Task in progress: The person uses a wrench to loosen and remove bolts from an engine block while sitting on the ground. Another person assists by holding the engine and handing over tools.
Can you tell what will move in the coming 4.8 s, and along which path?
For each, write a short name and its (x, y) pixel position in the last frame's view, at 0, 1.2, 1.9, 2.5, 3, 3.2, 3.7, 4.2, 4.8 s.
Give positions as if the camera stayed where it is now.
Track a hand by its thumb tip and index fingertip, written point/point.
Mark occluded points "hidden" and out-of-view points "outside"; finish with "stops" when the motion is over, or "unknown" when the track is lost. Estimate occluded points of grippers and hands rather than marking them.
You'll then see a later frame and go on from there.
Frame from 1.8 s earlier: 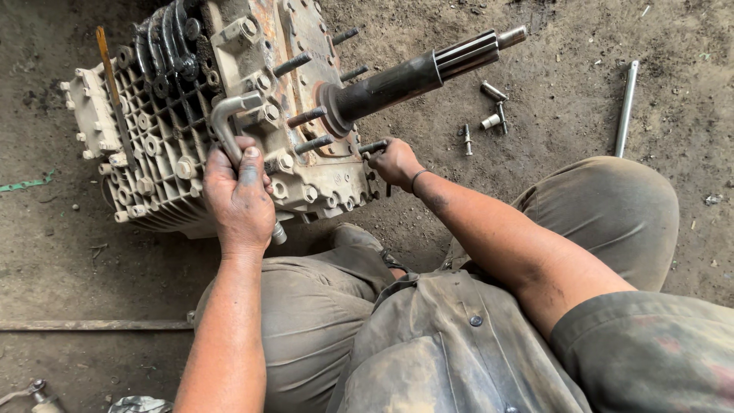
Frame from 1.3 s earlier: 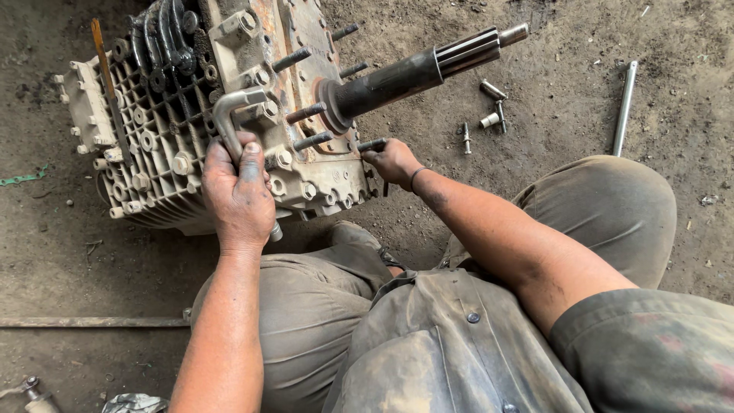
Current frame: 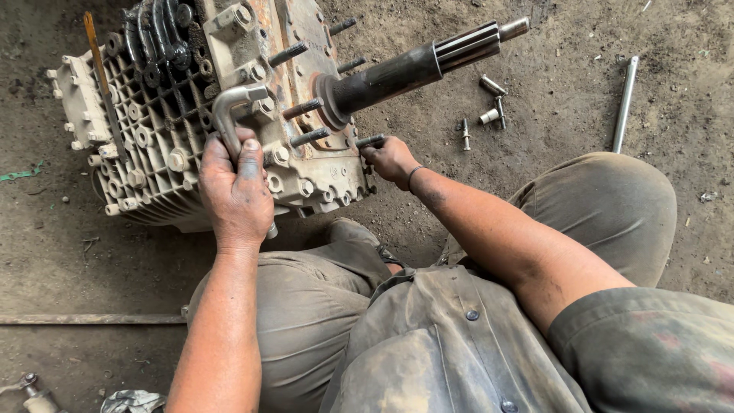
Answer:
long steel bolt: hidden hidden hidden hidden (409, 171) (407, 194) hidden hidden hidden
right hand: (364, 150)/(360, 151) (364, 152)/(361, 151) (368, 152)/(360, 151) (362, 154)/(356, 148) (391, 139)/(387, 146) (370, 165)/(368, 176) (366, 168)/(366, 170) (369, 168)/(364, 164) (369, 166)/(365, 162)

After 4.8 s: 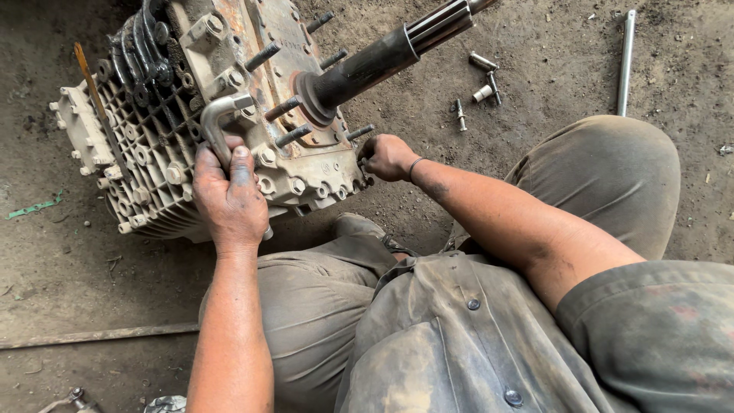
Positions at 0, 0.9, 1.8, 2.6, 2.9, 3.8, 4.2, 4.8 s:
long steel bolt: hidden hidden hidden (426, 178) (422, 183) (412, 198) (412, 199) hidden
long steel bolt: hidden (362, 161) (366, 161) (380, 158) (366, 162) stops
right hand: (366, 164)/(363, 160) (360, 156)/(366, 161) (371, 157)/(368, 155) (385, 176)/(388, 179) (367, 175)/(370, 180) (363, 183)/(369, 188) stops

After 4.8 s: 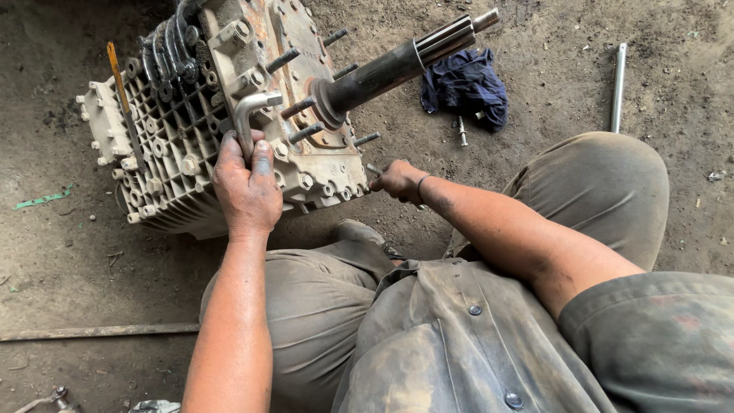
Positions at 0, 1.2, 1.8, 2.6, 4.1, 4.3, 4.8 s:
L-shaped steel socket wrench: (244, 139) (245, 137) (245, 138) (241, 139) (380, 156) stops
long steel bolt: (375, 170) (375, 161) (394, 155) (417, 147) (440, 207) stops
left hand: (262, 140)/(264, 143) (261, 141)/(263, 143) (261, 141)/(263, 143) (261, 140)/(261, 141) (409, 145)/(409, 131) (414, 145)/(409, 131) (415, 146)/(413, 131)
right hand: (371, 184)/(377, 191) (371, 180)/(374, 182) (372, 181)/(381, 194) (434, 146)/(447, 149) (426, 123)/(419, 118) (425, 123)/(416, 118) (422, 126)/(413, 122)

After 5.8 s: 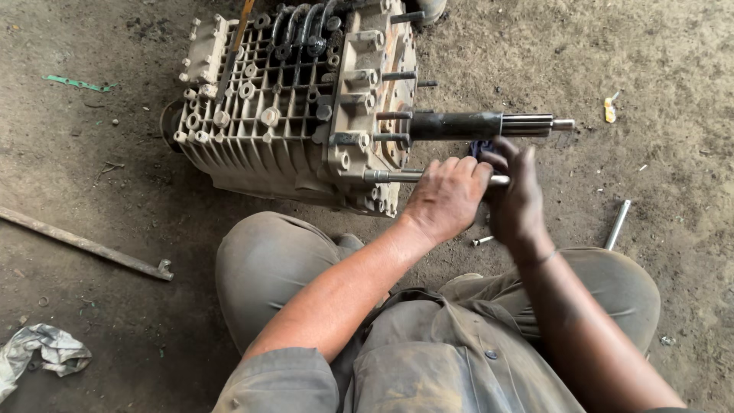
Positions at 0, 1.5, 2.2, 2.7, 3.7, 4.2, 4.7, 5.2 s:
left hand: (478, 181)/(479, 176) (471, 176)/(465, 177) (470, 177)/(473, 173) (472, 168)/(465, 168) (466, 173)/(465, 172) (467, 174)/(465, 178) (464, 181)/(467, 177) (489, 179)/(480, 180)
right hand: (525, 144)/(489, 135) (499, 202)/(484, 207) (508, 151)/(492, 165) (489, 204)/(475, 211) (505, 185)/(493, 205) (497, 206)/(487, 209) (502, 209)/(486, 200) (515, 222)/(505, 201)

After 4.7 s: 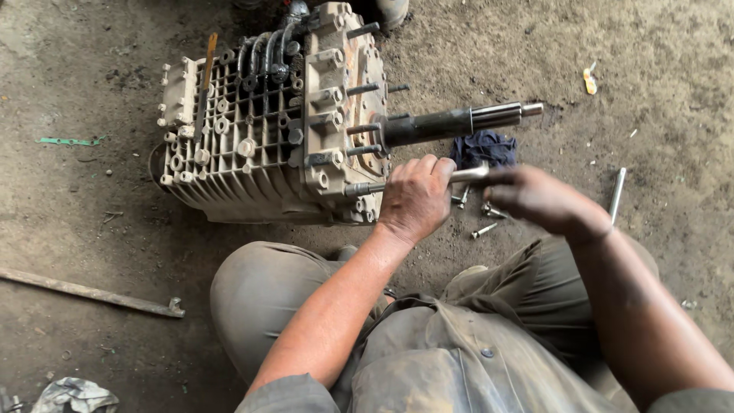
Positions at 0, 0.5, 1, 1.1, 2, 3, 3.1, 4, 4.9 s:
L-shaped steel socket wrench: (420, 181) (426, 183) (452, 178) (443, 166) (414, 150) (421, 155) (422, 161) (412, 178) (413, 150)
left hand: (441, 175)/(444, 171) (465, 170)/(458, 171) (496, 165)/(488, 164) (487, 150)/(482, 149) (441, 147)/(443, 138) (438, 159)/(441, 152) (437, 162)/(441, 154) (430, 175)/(434, 171) (433, 143)/(437, 146)
right hand: (484, 197)/(468, 190) (498, 209)/(486, 189) (514, 191)/(509, 183) (507, 176)/(502, 161) (478, 151)/(472, 117) (468, 107)/(481, 117) (459, 102)/(473, 103) (455, 130)/(462, 128) (462, 90)/(474, 104)

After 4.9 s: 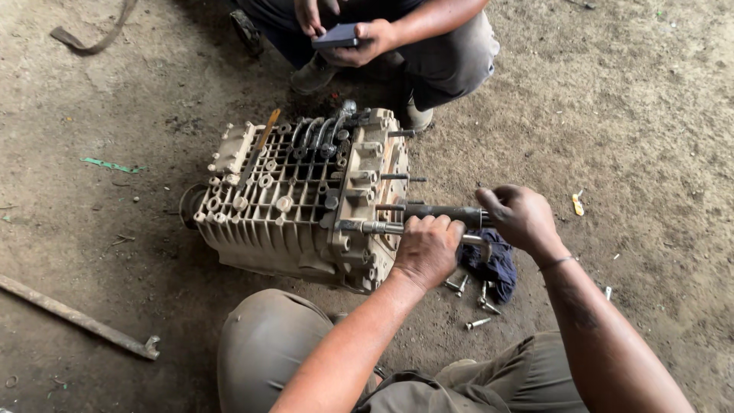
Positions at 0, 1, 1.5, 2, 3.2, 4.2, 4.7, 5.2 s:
left hand: (451, 232)/(453, 234) (466, 223)/(464, 223) (457, 224)/(460, 228) (469, 222)/(458, 233) (451, 221)/(455, 226) (454, 218)/(454, 226) stops
right hand: (478, 194)/(485, 206) (475, 269)/(467, 266) (505, 227)/(483, 216) (485, 247)/(468, 238) (504, 229)/(484, 211) (505, 231)/(486, 211) (500, 232)/(481, 214) (502, 234)/(484, 219)

